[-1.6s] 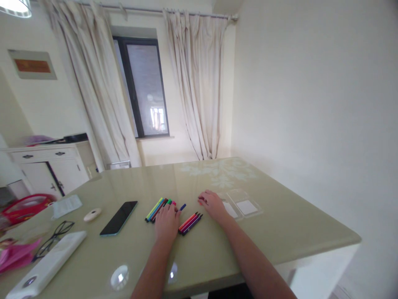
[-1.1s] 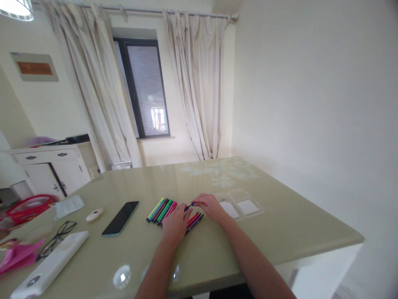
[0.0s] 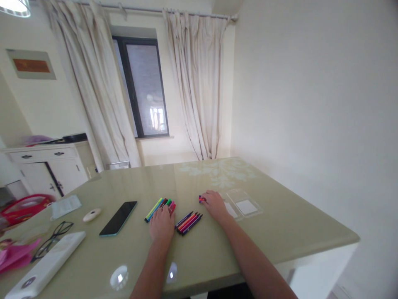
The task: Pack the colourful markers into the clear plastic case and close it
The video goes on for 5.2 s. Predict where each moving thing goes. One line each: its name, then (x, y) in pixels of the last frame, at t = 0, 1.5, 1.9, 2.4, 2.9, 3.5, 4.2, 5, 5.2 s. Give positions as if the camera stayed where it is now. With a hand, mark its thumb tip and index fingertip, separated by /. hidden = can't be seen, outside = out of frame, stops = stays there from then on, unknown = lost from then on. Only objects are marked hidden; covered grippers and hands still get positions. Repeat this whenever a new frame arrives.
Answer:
pink marker: (172, 206) (172, 206) (172, 206) (172, 206) (169, 206) (178, 207) (174, 206) (178, 219) (178, 219)
red marker: (174, 208) (185, 210) (176, 207) (183, 214) (181, 220) stops
red marker cap: hidden (189, 208) (205, 192) (195, 194) hidden hidden (195, 197) stops
pink marker cap: hidden hidden hidden hidden (173, 203) (186, 203) (202, 194) (196, 200) (196, 200)
dark green marker cap: hidden hidden hidden hidden hidden hidden hidden (174, 205) (181, 201)
left hand: (172, 213)/(170, 213) (189, 210)/(186, 212) (185, 208)/(178, 208) (182, 210)/(182, 214) (169, 213)/(168, 214) (176, 208)/(175, 209) (171, 205)/(172, 210) (166, 213)/(166, 215) (172, 209)/(172, 210)
right hand: (201, 201)/(201, 201) (189, 207)/(187, 209) (204, 192)/(200, 193) (194, 195)/(194, 197) (192, 199)/(191, 199) (186, 206)/(183, 201) (200, 193)/(197, 193) (196, 196)/(196, 198) (189, 201)/(187, 196)

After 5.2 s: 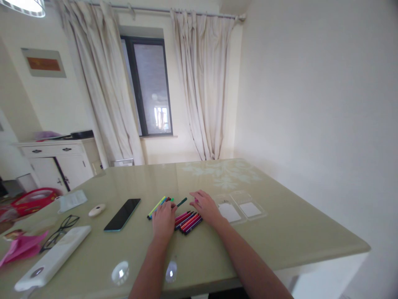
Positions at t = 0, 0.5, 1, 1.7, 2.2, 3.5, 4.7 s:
bright green marker: (168, 205) (168, 205) (168, 205) (168, 205) (169, 205) (178, 176) hidden
dark green marker: (178, 205) (180, 206) (177, 215) stops
dark green marker cap: (184, 200) (202, 199) (194, 209) (198, 206) (197, 203) (197, 194) (197, 194)
bright green marker cap: hidden hidden hidden (173, 200) (172, 201) (202, 196) (197, 192)
left hand: (174, 208)/(174, 208) (180, 205)/(179, 212) (173, 207)/(174, 211) (168, 209)/(167, 210) (165, 210)/(164, 209) (175, 205)/(176, 205) (182, 208)/(183, 208)
right hand: (192, 201)/(190, 196) (199, 197)/(195, 196) (197, 201)/(195, 204) (197, 202)/(198, 204) (197, 201)/(197, 202) (202, 195)/(201, 196) (190, 201)/(186, 202)

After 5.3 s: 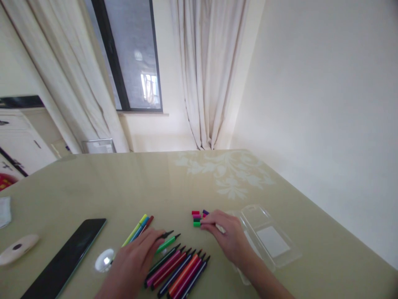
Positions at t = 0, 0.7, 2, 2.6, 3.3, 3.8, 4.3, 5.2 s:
light blue marker: (139, 230) (139, 230) (139, 230) (139, 230) (145, 227) (148, 227) (163, 241) (143, 253)
brown marker: (146, 227) (146, 227) (168, 234) (162, 236) (151, 250) stops
black marker: (162, 237) (163, 244) (158, 255) stops
black marker cap: (203, 222) (199, 230) hidden (199, 225) stops
brown marker cap: (151, 218) (151, 218) (178, 229) (208, 214) (200, 232) hidden hidden (199, 227)
light blue marker cap: (146, 219) (146, 219) (146, 219) (146, 219) (147, 223) (155, 221) (197, 232) (206, 222)
left hand: (166, 245)/(170, 234) (164, 250)/(162, 253) (162, 242)/(161, 243) (161, 240)/(164, 239) (148, 233)/(148, 234) (151, 233)/(148, 232) (162, 247)/(166, 241) (135, 233)/(131, 235)
right hand: (200, 226)/(196, 229) (200, 232)/(197, 232) (189, 238)/(185, 225) (207, 222)/(199, 217) (202, 234)/(200, 237) (194, 234)/(189, 225) (199, 235)/(193, 231) (211, 224)/(210, 226)

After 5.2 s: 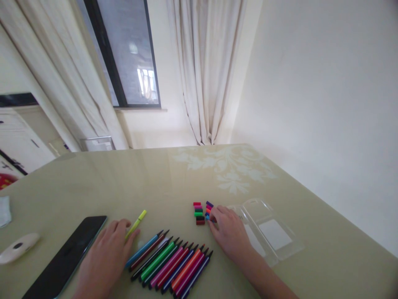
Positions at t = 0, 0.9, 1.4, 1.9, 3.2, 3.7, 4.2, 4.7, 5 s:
yellow marker: (134, 228) (147, 223) (153, 240) (135, 270) stops
purple marker: (196, 275) (196, 275) (196, 275) (196, 275) (196, 275) (196, 275) (196, 275) (200, 265) (187, 251)
yellow marker cap: (143, 214) (209, 213) (200, 228) stops
purple marker cap: (210, 204) (210, 204) (210, 204) (210, 204) (210, 204) (210, 200) (210, 203) (211, 201) (213, 224)
clear plastic case: (262, 233) (262, 233) (262, 233) (262, 233) (263, 242) (269, 242) stops
left hand: (136, 229)/(133, 231) (149, 229)/(152, 229) (155, 230)/(154, 236) (189, 275)/(177, 238) (188, 263)/(173, 228) (192, 254)/(178, 218) (193, 259)/(186, 255) (196, 260)/(191, 257) (186, 248)/(188, 237)
right hand: (213, 219)/(211, 221) (207, 217)/(202, 217) (202, 230)/(200, 229) (228, 211)/(225, 211) (252, 231)/(249, 227) (214, 202)/(209, 201) (213, 207)/(209, 206) (215, 206)/(211, 203) (216, 230)/(209, 223)

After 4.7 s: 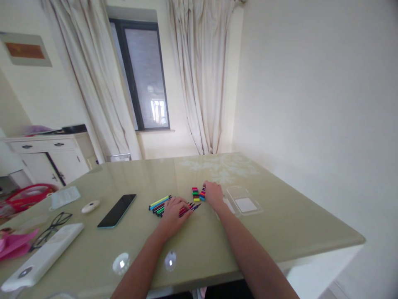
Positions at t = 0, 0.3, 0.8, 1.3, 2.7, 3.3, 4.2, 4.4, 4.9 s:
light blue marker: (160, 204) (160, 204) (160, 204) (160, 204) (160, 204) (160, 204) (161, 202) (157, 204) (179, 198)
purple marker: (193, 208) (185, 198) (188, 198) (189, 200) (195, 215) (195, 224) stops
purple marker cap: (205, 186) (201, 189) (199, 193) (198, 197) (203, 205) (206, 217) stops
left hand: (191, 210)/(188, 211) (185, 200)/(187, 198) (186, 202)/(189, 199) (188, 203)/(190, 201) (187, 209)/(186, 211) (187, 207)/(183, 210) (153, 203)/(154, 204) (150, 205)/(151, 205) (174, 198)/(176, 198)
right hand: (206, 187)/(204, 187) (202, 189)/(198, 188) (202, 194)/(198, 192) (199, 198)/(197, 194) (205, 199)/(206, 199) (203, 198)/(204, 199) (198, 197)/(199, 199) (198, 197)/(199, 199) (198, 194)/(196, 194)

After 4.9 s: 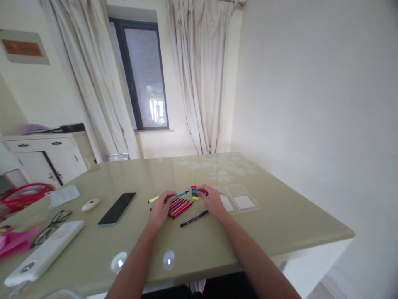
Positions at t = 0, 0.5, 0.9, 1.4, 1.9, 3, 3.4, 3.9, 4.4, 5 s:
yellow marker: (154, 199) (154, 199) (154, 199) (154, 199) (154, 199) (154, 199) (154, 199) (158, 197) (173, 191) (177, 192)
light blue marker: (179, 195) (184, 198) (185, 198) (196, 213) (193, 216) stops
magenta marker: (182, 210) (182, 210) (182, 210) (184, 208) (185, 207) (186, 197) (193, 211) (191, 214) stops
light blue marker cap: (195, 192) (192, 195) (194, 194) (203, 210) stops
yellow marker cap: (195, 199) (195, 199) (195, 199) (195, 199) (195, 199) (195, 199) (194, 197) (196, 197) (194, 191) (195, 189)
magenta marker cap: (202, 191) (202, 191) (202, 191) (202, 191) (202, 189) (195, 193) (200, 208) stops
left hand: (174, 195)/(175, 196) (179, 198)/(182, 199) (183, 199)/(184, 199) (191, 215)/(191, 215) (185, 207)/(182, 210) (183, 200)/(183, 202) (193, 211)/(191, 213) (150, 200)/(152, 198) (166, 191)/(165, 191) (171, 193)/(170, 192)
right hand: (197, 191)/(195, 191) (196, 192)/(193, 193) (196, 192)/(194, 191) (206, 188)/(203, 188) (203, 188)/(203, 190) (194, 194)/(193, 193) (195, 196)/(193, 199) (199, 199)/(197, 200) (196, 192)/(195, 190) (198, 190)/(196, 188)

